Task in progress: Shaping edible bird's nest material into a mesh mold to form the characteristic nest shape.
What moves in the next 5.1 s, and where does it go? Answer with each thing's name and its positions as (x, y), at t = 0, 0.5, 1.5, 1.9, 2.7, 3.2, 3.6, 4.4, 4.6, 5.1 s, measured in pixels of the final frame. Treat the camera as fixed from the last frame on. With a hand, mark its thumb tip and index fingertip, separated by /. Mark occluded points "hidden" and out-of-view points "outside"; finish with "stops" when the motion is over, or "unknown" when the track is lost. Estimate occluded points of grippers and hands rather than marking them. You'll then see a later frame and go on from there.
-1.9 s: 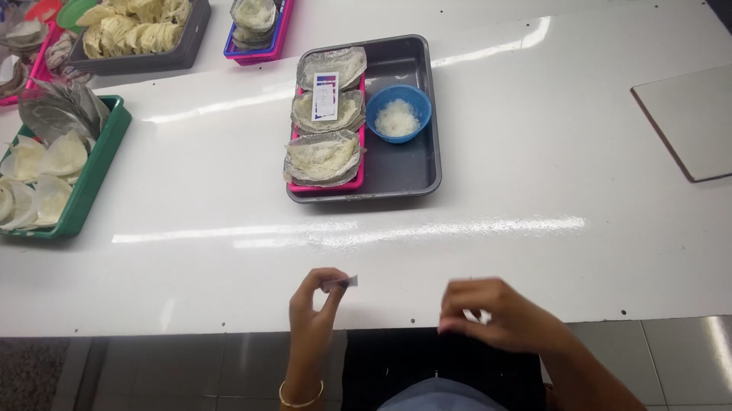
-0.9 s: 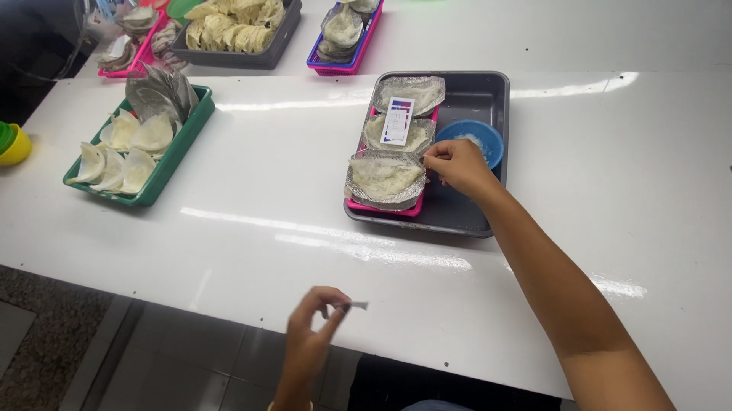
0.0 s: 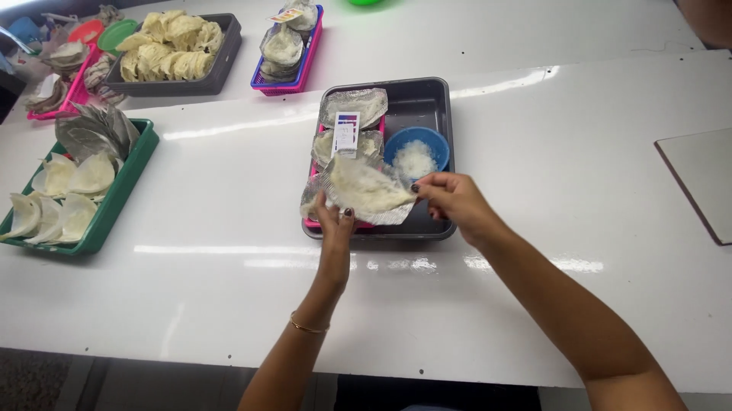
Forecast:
mesh mold with bird's nest: (371, 188) (418, 188) (430, 197) (429, 195) (432, 202) (436, 209) (433, 202) (452, 203) (454, 198) (451, 205)
left hand: (349, 207)/(324, 186) (421, 191)/(410, 167) (417, 203)/(435, 177) (411, 201)/(421, 180) (419, 212)/(429, 174) (418, 208)/(432, 179) (406, 198)/(425, 173) (421, 198)/(438, 174) (424, 197)/(439, 171) (426, 204)/(436, 169)
right hand: (420, 193)/(413, 190) (432, 188)/(446, 174) (442, 200)/(451, 178) (447, 189)/(461, 153) (448, 194)/(444, 196) (446, 194)/(450, 192) (456, 191)/(446, 186) (460, 187)/(456, 183) (463, 172)/(457, 164) (458, 196)/(453, 186)

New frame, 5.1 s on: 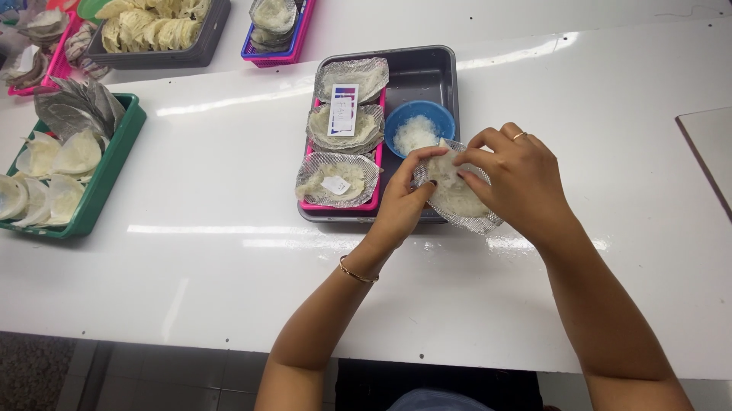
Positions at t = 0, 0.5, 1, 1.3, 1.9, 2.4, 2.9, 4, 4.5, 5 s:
mesh mold with bird's nest: (460, 186) (469, 209) (461, 212) (462, 220) (451, 183) (452, 160) (444, 160) (467, 206) (458, 183) (449, 177)
left hand: (432, 185)/(444, 146) (435, 193)/(452, 162) (432, 196)/(456, 168) (429, 200)/(455, 173) (418, 178)/(445, 154) (420, 172)/(437, 142) (415, 164)/(426, 135) (438, 197)/(442, 155) (424, 180)/(450, 158) (422, 172)/(441, 153)
right hand: (467, 176)/(462, 165) (462, 181)/(462, 172) (467, 186)/(459, 183) (455, 188)/(452, 191) (457, 181)/(452, 173) (440, 182)/(437, 180) (456, 173)/(453, 170) (458, 174)/(457, 167) (483, 171)/(471, 170) (460, 207)/(455, 203)

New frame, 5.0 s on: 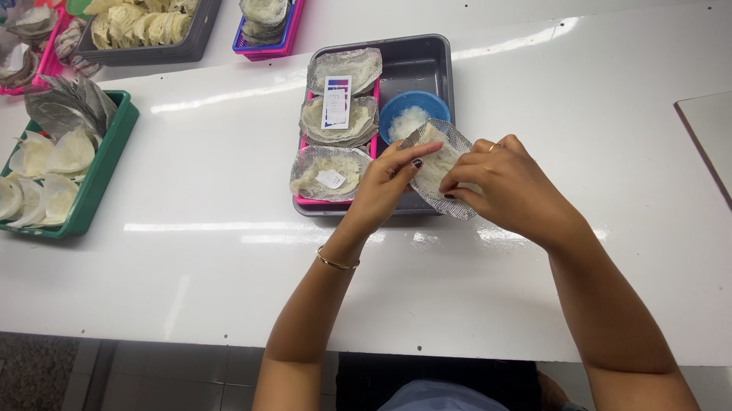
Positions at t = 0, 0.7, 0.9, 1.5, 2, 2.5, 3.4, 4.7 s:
mesh mold with bird's nest: (443, 168) (449, 161) (439, 152) (441, 155) (439, 157) (450, 167) (466, 214) (438, 158)
left hand: (416, 163)/(434, 143) (415, 165)/(437, 143) (414, 159)/(429, 133) (412, 169)/(433, 144) (420, 172)/(434, 141) (422, 173)/(427, 139) (436, 202)/(435, 155) (422, 161)/(430, 141)
right hand: (454, 198)/(448, 194) (437, 167)/(441, 158) (443, 170)/(437, 167) (440, 177)/(443, 173) (447, 183)/(447, 176) (459, 161)/(461, 156) (448, 183)/(446, 180) (453, 177)/(443, 172)

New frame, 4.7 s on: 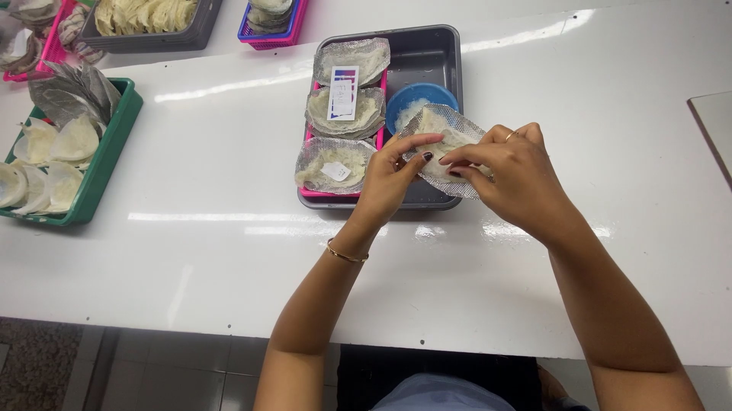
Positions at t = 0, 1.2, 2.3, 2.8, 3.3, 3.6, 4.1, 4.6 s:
mesh mold with bird's nest: (446, 151) (545, 151) (521, 160) stops
mesh mold with bird's nest: (336, 167) (336, 167) (336, 167) (336, 167) (333, 169) (333, 166) (331, 141) (391, 158)
small white paper tag: (336, 171) (336, 171) (336, 171) (336, 171) (336, 171) (336, 171) (331, 147) (392, 160)
white label card with blue and red border: (343, 92) (343, 92) (345, 79) (266, 200) (373, 266) stops
left hand: (429, 154)/(437, 134) (330, 127)/(330, 121) (343, 78)/(334, 84) (253, 204)/(263, 208) (311, 251)/(301, 243) (302, 249)/(298, 240) (315, 212)/(322, 195) (391, 182)/(384, 151)
right hand: (461, 171)/(451, 166) (584, 132)/(579, 144) (570, 124)/(568, 135) (444, 167)/(431, 160) (371, 155)/(373, 149) (371, 143)/(372, 143) (388, 130)/(383, 129) (432, 153)/(430, 135)

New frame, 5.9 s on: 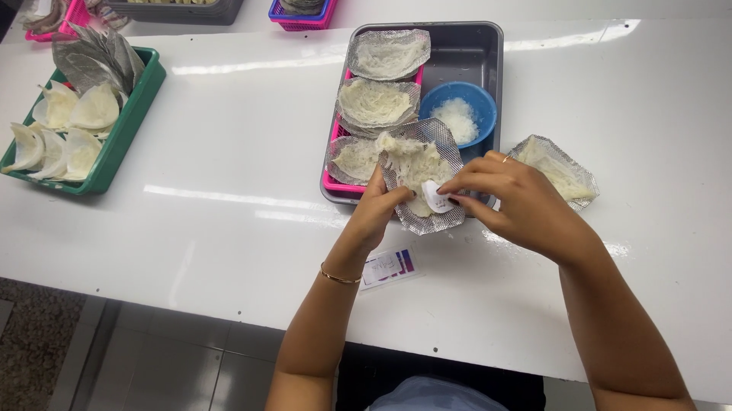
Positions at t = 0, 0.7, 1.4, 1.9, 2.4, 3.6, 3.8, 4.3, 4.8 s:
mesh mold with bird's nest: (421, 175) (431, 186) (429, 185) (435, 192) (422, 181) (352, 145) (334, 142) (385, 127) (406, 141)
small white paper tag: (437, 196) (445, 213) (443, 208) (443, 215) (437, 202) (460, 197) stops
white label card with blue and red border: (388, 268) (388, 268) (388, 268) (388, 268) (388, 268) (381, 266) (382, 268) (381, 269) (421, 262)
left hand: (412, 192)/(409, 156) (434, 203)/(423, 159) (425, 201)/(420, 161) (435, 214)/(423, 166) (428, 191)/(414, 160) (333, 151)/(327, 136) (316, 148)/(306, 132) (369, 137)/(364, 100) (392, 147)/(379, 94)
right hand: (459, 200)/(445, 195) (445, 188)/(442, 184) (469, 178)/(456, 175) (464, 186)/(453, 183) (455, 221)/(448, 215) (392, 286)/(392, 255) (399, 291)/(389, 251) (407, 286)/(394, 258) (442, 261)/(427, 248)

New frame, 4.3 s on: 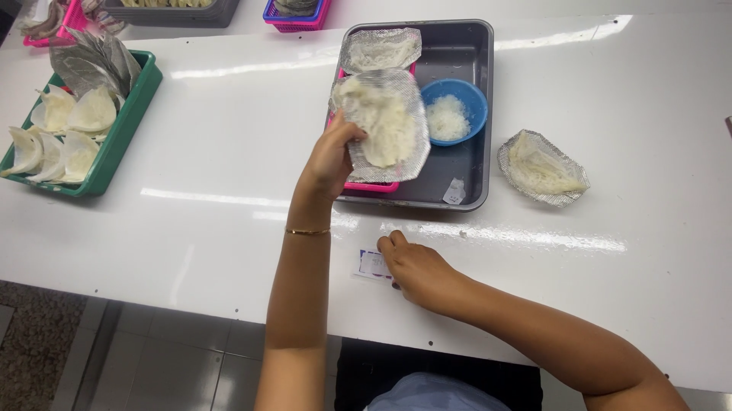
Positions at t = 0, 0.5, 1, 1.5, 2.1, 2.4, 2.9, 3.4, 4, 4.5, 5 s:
mesh mold with bird's nest: (380, 126) (400, 138) (427, 164) (457, 197) (461, 194) (458, 196) (459, 176) (465, 176) (459, 194) (457, 177) (457, 172)
white label card with blue and red border: (377, 265) (417, 257) (473, 179) hidden hidden hidden hidden hidden hidden hidden hidden
left hand: (363, 135)/(359, 98) (385, 143)/(373, 92) (417, 156)/(411, 108) (434, 180)/(468, 153) (443, 175)/(471, 152) (437, 182)/(466, 160) (443, 161)/(479, 147) (449, 143)/(483, 145) (442, 175)/(481, 152) (439, 174)/(474, 151) (426, 188)/(476, 144)
right hand: (403, 281)/(390, 254) (436, 255)/(422, 243) (498, 145)/(500, 120) (469, 163)/(473, 135) (475, 157)/(482, 137) (472, 157)/(468, 162) (473, 168)/(463, 168) (478, 148)/(481, 147) (481, 160)/(469, 171) (485, 171)/(480, 170) (473, 184)/(462, 185)

